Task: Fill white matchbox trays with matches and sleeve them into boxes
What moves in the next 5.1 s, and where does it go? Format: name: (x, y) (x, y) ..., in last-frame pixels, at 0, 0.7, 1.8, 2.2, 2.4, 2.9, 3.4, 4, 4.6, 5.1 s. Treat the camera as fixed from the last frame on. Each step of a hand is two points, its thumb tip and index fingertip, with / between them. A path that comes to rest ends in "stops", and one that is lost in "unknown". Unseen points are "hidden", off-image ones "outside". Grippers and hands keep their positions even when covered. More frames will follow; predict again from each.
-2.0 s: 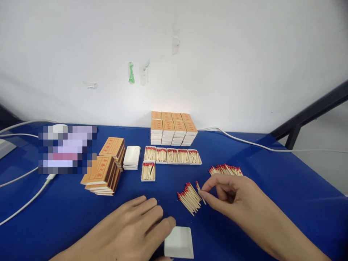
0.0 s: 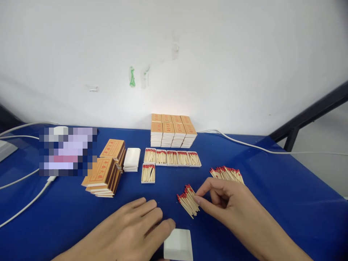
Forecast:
right hand: (194, 194)/(200, 205) (199, 182)/(205, 190) (217, 177)/(219, 181) (219, 180)/(221, 184) (220, 178)/(222, 184) (201, 196)/(200, 204) (215, 178)/(218, 178) (218, 180)/(219, 183) (194, 196)/(202, 208) (196, 193)/(202, 201)

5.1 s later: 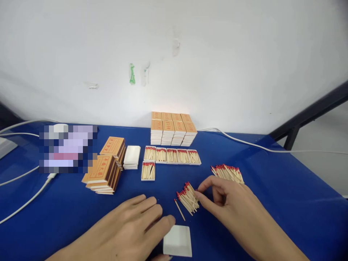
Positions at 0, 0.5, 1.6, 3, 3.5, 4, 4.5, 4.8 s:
red-tipped match: hidden hidden hidden (215, 173) (214, 174) (198, 198) hidden hidden
left hand: (171, 251)/(173, 226) (161, 242)/(181, 209) (163, 250)/(182, 210) (152, 238)/(182, 211) (152, 239)/(181, 210) (150, 235)/(182, 209) (153, 233)/(180, 213) (156, 232)/(181, 214)
right hand: (195, 191)/(201, 198) (192, 188)/(195, 195) (197, 194)/(202, 201) (221, 175)/(224, 181) (214, 174)/(220, 182) (196, 193)/(202, 203) (208, 173)/(211, 177) (217, 174)/(219, 178)

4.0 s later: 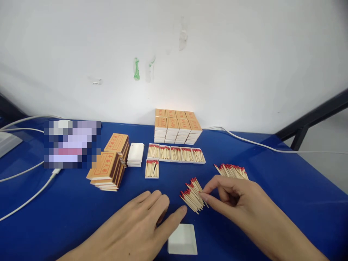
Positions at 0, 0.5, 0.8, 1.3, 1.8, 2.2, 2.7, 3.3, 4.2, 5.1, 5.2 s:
white matchbox tray: (182, 239) (182, 239) (182, 239) (182, 239) (182, 239) (182, 242) (174, 218) (172, 207) stops
bunch of red-tipped matches: (193, 196) (193, 196) (193, 196) (193, 196) (193, 196) (194, 195) (192, 190) (200, 180) (169, 208) (173, 210) (172, 210)
red-tipped match: hidden (219, 170) (219, 171) (204, 184) hidden hidden hidden hidden hidden hidden hidden
left hand: (155, 233)/(187, 208) (157, 230)/(184, 211) (160, 230)/(186, 213) (160, 229)/(186, 210) (159, 228)/(186, 210) outside/(175, 227) (165, 224)/(169, 217) (164, 215)/(171, 202) (164, 215)/(165, 205) (167, 218)/(167, 207) (167, 218)/(166, 209)
right hand: (201, 191)/(207, 202) (213, 172)/(216, 176) (222, 173)/(224, 177) (207, 184)/(211, 190) (200, 183)/(205, 186) (185, 198)/(197, 185) (184, 189)/(188, 194) (192, 180)/(193, 186) (173, 215)/(163, 196) (181, 216)/(181, 214) (180, 213)/(180, 217)

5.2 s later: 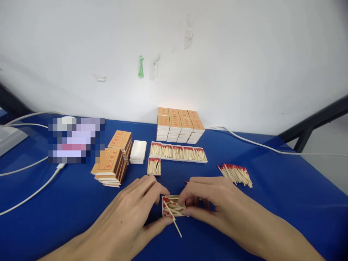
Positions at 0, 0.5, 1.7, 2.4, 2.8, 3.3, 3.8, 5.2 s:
white matchbox tray: (174, 206) (173, 205) (170, 202) (171, 205) (175, 223) (174, 239) (169, 220) (173, 206)
bunch of red-tipped matches: (175, 207) (173, 206) (170, 202) (172, 205) (175, 223) (174, 239) (169, 220) (172, 207)
small bunch of red-tipped matches: (195, 195) (195, 195) (195, 195) (195, 195) (195, 195) (195, 195) (195, 195) (174, 203)
left hand: (169, 214)/(168, 206) (165, 210)/(167, 207) (165, 207)/(168, 197) (166, 210)/(169, 202) (173, 233)/(176, 221) (173, 249)/(180, 235) (164, 228)/(174, 213) (170, 210)/(174, 201)
right hand: (181, 210)/(181, 214) (180, 220)/(182, 214) (187, 186)/(186, 191) (178, 217)/(179, 206) outside/(186, 220) outside/(185, 230) (189, 179)/(195, 179) (183, 207)/(179, 214)

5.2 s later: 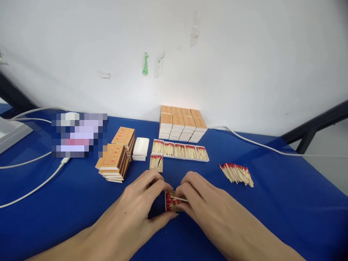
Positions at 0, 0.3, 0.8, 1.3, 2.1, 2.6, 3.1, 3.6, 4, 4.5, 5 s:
red-tipped match: hidden hidden (201, 213) (201, 213) (201, 213) (201, 213) (201, 213) (198, 206) (192, 195) (189, 192) (194, 183)
left hand: (172, 206)/(175, 197) (171, 207)/(174, 196) (170, 207)/(173, 194) (171, 204)/(188, 198) (172, 208)/(183, 193) (169, 204)/(170, 199) (170, 198)/(178, 202) (169, 194)/(175, 203) (173, 198)/(176, 206) (179, 214)/(180, 196) (170, 213)/(180, 190)
right hand: (184, 203)/(180, 210) (181, 204)/(177, 206) (180, 202)/(179, 199) (186, 206)/(186, 208) (183, 204)/(185, 203) (179, 201)/(182, 200) (188, 190)/(195, 195) (199, 201)/(200, 206) (196, 196)/(194, 201) (192, 193)/(193, 198) (195, 181)/(189, 180)

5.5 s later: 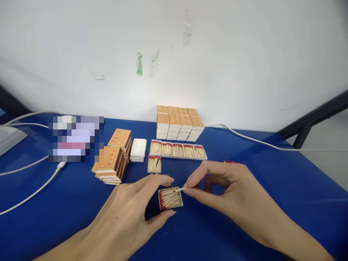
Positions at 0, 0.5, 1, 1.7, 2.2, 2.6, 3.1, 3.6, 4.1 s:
white matchbox tray: (171, 198) (171, 200) (170, 200) (173, 196) (176, 189) (175, 190) (175, 193) (170, 172) (169, 167)
bunch of red-tipped matches: (171, 198) (171, 200) (170, 200) (173, 196) (176, 189) (175, 190) (175, 193) (170, 172) (169, 167)
red-tipped match: (180, 190) (170, 194) hidden hidden hidden hidden hidden hidden hidden
left hand: (165, 207)/(173, 184) (167, 208)/(174, 189) (164, 208)/(171, 185) (163, 201)/(169, 180) (166, 202)/(169, 177) (165, 198)/(169, 177) (163, 200)/(169, 181) (161, 196)/(162, 202) (155, 193)/(160, 182)
right hand: (184, 187)/(187, 192) (175, 192)/(173, 195) (174, 198)/(170, 192) (183, 204)/(171, 192) (181, 198)/(174, 184) (178, 202)/(174, 179) (180, 204)/(171, 181) (178, 181)/(171, 165) (177, 178)/(170, 162)

